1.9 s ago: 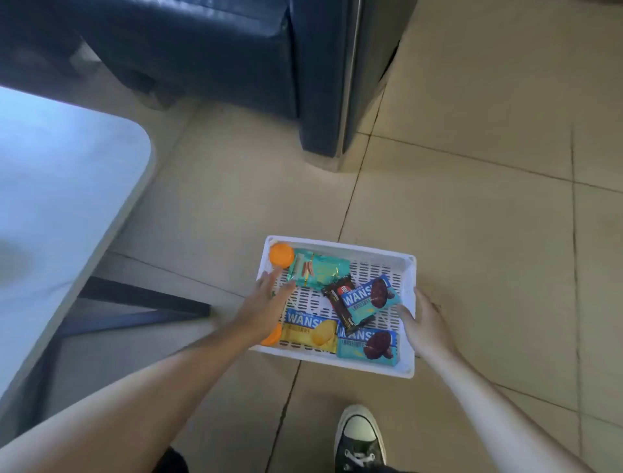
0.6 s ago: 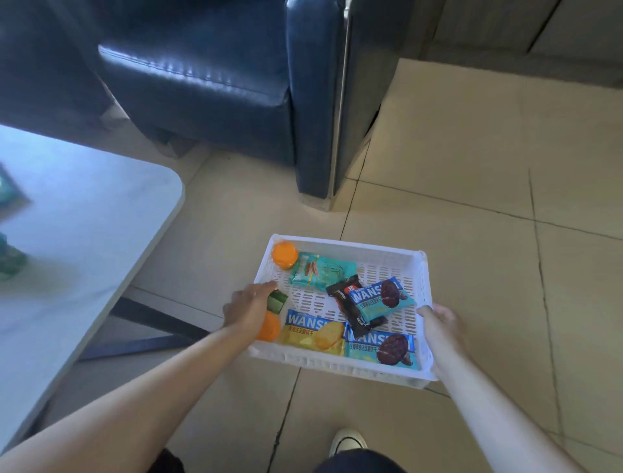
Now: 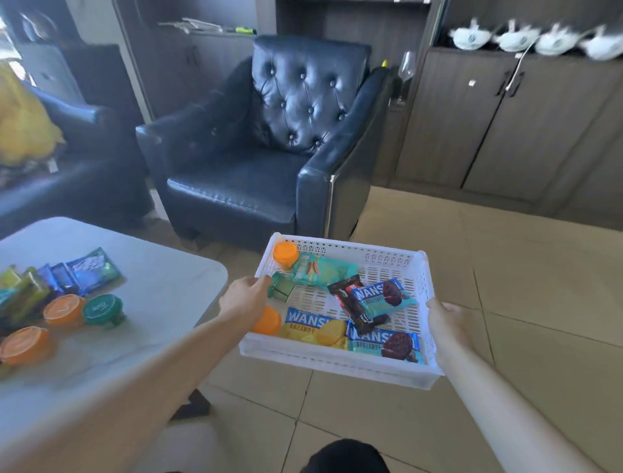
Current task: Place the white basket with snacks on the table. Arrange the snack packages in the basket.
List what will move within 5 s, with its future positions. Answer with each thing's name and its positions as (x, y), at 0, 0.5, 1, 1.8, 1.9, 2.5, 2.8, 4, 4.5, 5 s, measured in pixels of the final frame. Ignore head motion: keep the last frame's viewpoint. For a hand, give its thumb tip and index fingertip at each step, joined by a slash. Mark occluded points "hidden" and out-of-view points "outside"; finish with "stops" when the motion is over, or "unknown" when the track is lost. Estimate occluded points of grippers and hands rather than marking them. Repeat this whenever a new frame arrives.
white plastic basket: (343, 308) (276, 280) (119, 288) outside outside outside outside outside stops
teal and blue WANSI cookie packet: (383, 296) (383, 296) (383, 296) (383, 296) (383, 296) (383, 296) (383, 296) (383, 296) outside outside
black wafer snack package: (354, 304) (354, 304) (354, 304) (354, 304) (354, 304) (354, 304) (354, 304) (354, 304) outside outside
left hand: (264, 275)/(263, 278) (153, 244)/(166, 251) outside unknown
right hand: (431, 304)/(427, 311) (381, 245)/(379, 264) (242, 216)/(238, 237) outside outside outside outside outside outside outside

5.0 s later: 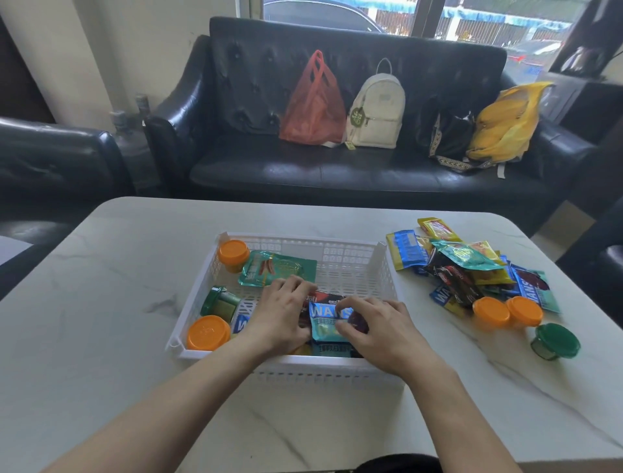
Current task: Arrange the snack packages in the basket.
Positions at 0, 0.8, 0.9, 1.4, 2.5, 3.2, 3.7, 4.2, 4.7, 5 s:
teal and blue WANSI cookie packet: (335, 321) (336, 339) stops
black wafer snack package: (324, 300) (338, 292) (344, 292) (358, 275) (352, 274) stops
green-lidded cup: (220, 304) (220, 304) (220, 304) (220, 304) hidden hidden (250, 298) (281, 296) (299, 303) (298, 304)
left hand: (322, 326)/(316, 286) (328, 310)/(325, 285) (335, 309)/(330, 286) (346, 282)/(345, 267) (264, 324)/(274, 307) (264, 306)/(266, 291) (260, 308)/(243, 287) (298, 303)/(279, 289) (303, 298)/(292, 283) (277, 287)/(267, 283)
right hand: (342, 319)/(339, 307) (360, 308)/(355, 306) (360, 309)/(353, 305) (346, 320)/(342, 312) (338, 326)/(344, 326) (336, 326)/(339, 320) stops

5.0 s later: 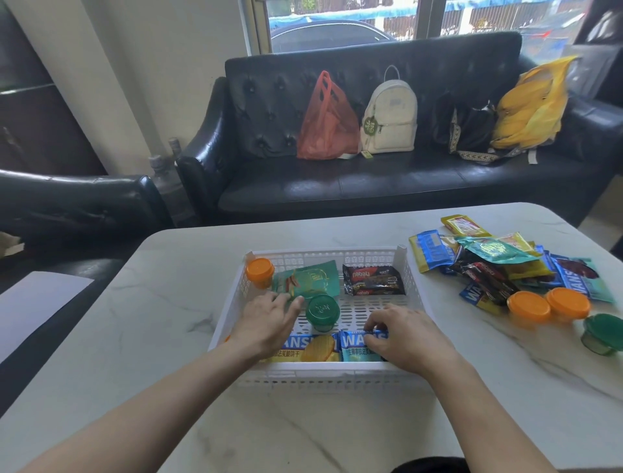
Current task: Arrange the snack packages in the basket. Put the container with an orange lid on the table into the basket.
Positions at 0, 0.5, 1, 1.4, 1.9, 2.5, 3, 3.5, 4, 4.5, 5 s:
orange-lidded cup: (240, 342) (247, 344) (251, 324) (262, 292) stops
orange-lidded cup: (529, 308) (529, 308) (529, 308) (529, 308) (529, 308) (529, 308) (529, 308) (534, 312) (520, 323) (498, 302) (414, 266)
orange-lidded cup: (567, 304) (567, 304) (567, 304) (567, 304) (567, 304) (567, 304) (567, 304) (568, 303) (548, 305) (539, 296) (468, 272)
left hand: (299, 298)/(292, 296) (264, 331)/(259, 311) (263, 325)/(259, 311) (269, 295)/(262, 292) (270, 296)/(263, 289) (374, 263)/(374, 252) (500, 284)/(497, 279) (539, 328)/(546, 294) (527, 337)/(526, 309) (507, 319)/(500, 286) (420, 281)/(411, 246)
right hand: (362, 331)/(363, 325) (362, 330)/(363, 324) (361, 332)/(363, 325) (362, 331)/(363, 324) (361, 331)/(362, 324) (441, 283)/(438, 267) (565, 306)/(557, 294) (565, 308)/(574, 278) (541, 305)/(552, 284) (525, 302)/(541, 275) (450, 282)/(468, 248)

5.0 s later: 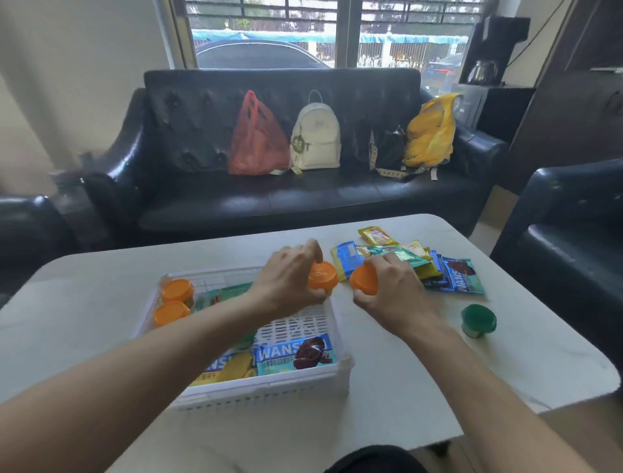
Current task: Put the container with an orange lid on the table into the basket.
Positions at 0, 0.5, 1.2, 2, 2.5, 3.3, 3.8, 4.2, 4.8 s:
orange-lidded cup: (322, 277) (210, 287) (168, 343) (167, 341) (167, 341) (170, 338) (162, 341) (155, 344) (155, 344)
orange-lidded cup: (365, 279) (276, 292) (210, 325) (174, 362) (164, 373) (146, 376) (151, 376) stops
left hand: (324, 291)/(316, 259) (215, 304)/(206, 271) (166, 362)/(162, 332) (161, 346)/(169, 315) (154, 342)/(167, 316) (159, 331)/(169, 308) (189, 320)/(193, 300) (298, 312)/(302, 297) (420, 329)/(426, 317)
right hand: (349, 289)/(364, 258) (264, 305)/(278, 272) (198, 340)/(208, 305) (155, 380)/(172, 341) (165, 366)/(182, 357) (155, 351)/(172, 354) (238, 312)/(242, 306) (331, 300)/(334, 296) (461, 322)/(460, 311)

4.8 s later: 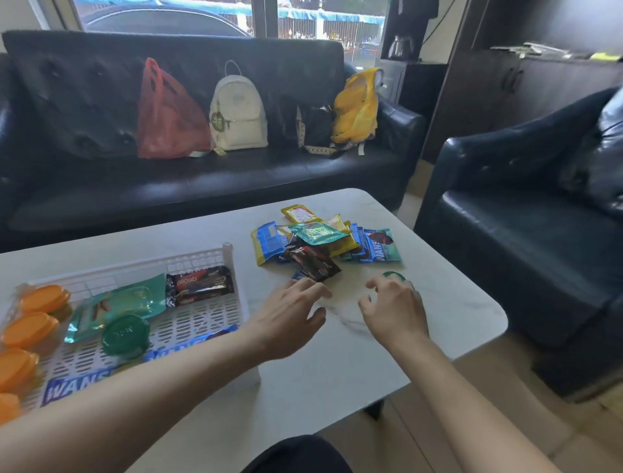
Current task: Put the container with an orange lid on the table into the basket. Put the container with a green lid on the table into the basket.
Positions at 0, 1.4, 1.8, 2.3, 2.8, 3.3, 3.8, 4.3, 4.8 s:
green-lidded cup: (127, 336) (127, 336) (127, 336) (123, 336) (120, 336) (133, 330) (130, 329) (129, 324) (129, 324)
green-lidded cup: (393, 279) (326, 265) (262, 262) (171, 280) (88, 304) (100, 328) (98, 334) (101, 329) (86, 333)
left hand: (327, 304)/(335, 291) (315, 280)/(312, 247) (255, 276)/(244, 243) (165, 296)/(155, 257) (93, 316)/(74, 284) (99, 340)/(89, 307) (101, 348)/(90, 309) (114, 324)/(107, 293) (198, 273)/(198, 255)
right hand: (369, 291)/(370, 280) (312, 270)/(330, 242) (237, 268)/(260, 240) (138, 283)/(161, 260) (127, 311)/(142, 301) (141, 310)/(153, 312) (141, 308)/(150, 313) (152, 290)/(164, 286) (257, 248)/(264, 250)

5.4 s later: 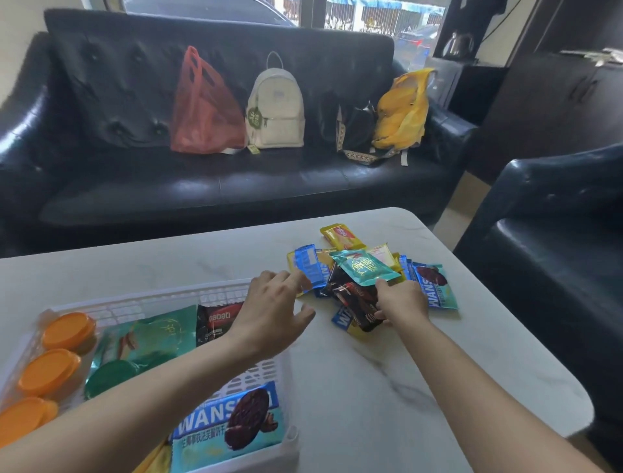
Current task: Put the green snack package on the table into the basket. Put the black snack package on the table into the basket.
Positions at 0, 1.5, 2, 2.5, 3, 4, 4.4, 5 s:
green snack package: (365, 266) (227, 249) (163, 303) (153, 333) (148, 332) stops
black wafer snack package: (360, 304) (360, 304) (360, 304) (360, 304) (360, 304) (360, 304) (368, 313) (373, 317)
left hand: (311, 298)/(310, 281) (157, 258)/(169, 265) (104, 325)/(99, 328) (100, 345)/(89, 344) (89, 349)/(77, 340) (269, 318)/(265, 314) (330, 318)/(328, 311) (337, 308)/(334, 287)
right hand: (380, 278)/(386, 294) (259, 257)/(249, 258) (200, 299)/(195, 305) (195, 322)/(186, 330) (194, 320)/(195, 315) (322, 304)/(323, 293) (366, 317)/(367, 309) (370, 335)/(388, 306)

